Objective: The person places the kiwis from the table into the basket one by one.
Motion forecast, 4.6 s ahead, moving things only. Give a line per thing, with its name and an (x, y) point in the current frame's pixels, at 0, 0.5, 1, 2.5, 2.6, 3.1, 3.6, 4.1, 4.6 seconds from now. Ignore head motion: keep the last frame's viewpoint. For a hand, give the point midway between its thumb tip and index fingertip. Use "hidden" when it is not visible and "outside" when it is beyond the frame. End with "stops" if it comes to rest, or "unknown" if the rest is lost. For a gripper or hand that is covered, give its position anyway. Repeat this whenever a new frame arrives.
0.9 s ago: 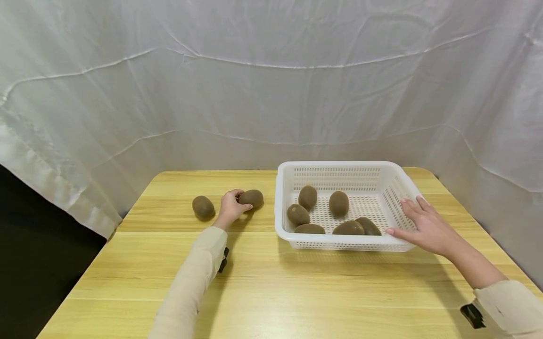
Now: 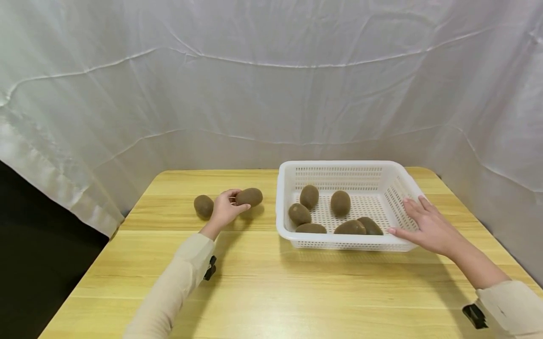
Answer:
brown kiwi: (249, 198) (250, 198) (253, 199) (302, 202) (307, 204) (326, 212) (326, 213) (323, 217) (323, 217)
left hand: (248, 198) (247, 199) (250, 200) (299, 203) (305, 204) (324, 211) (322, 209) (298, 200) (276, 201)

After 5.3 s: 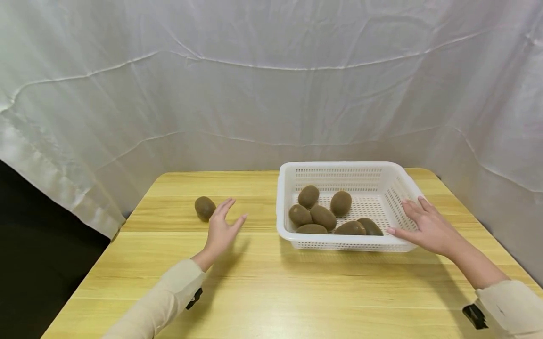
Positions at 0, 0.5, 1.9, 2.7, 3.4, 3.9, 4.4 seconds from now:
brown kiwi: (205, 208) (205, 208) (205, 207) (205, 208) (216, 210) (221, 210) (231, 211)
left hand: (242, 207) (224, 207) (210, 205) (207, 207) (216, 209) (221, 210) (231, 211)

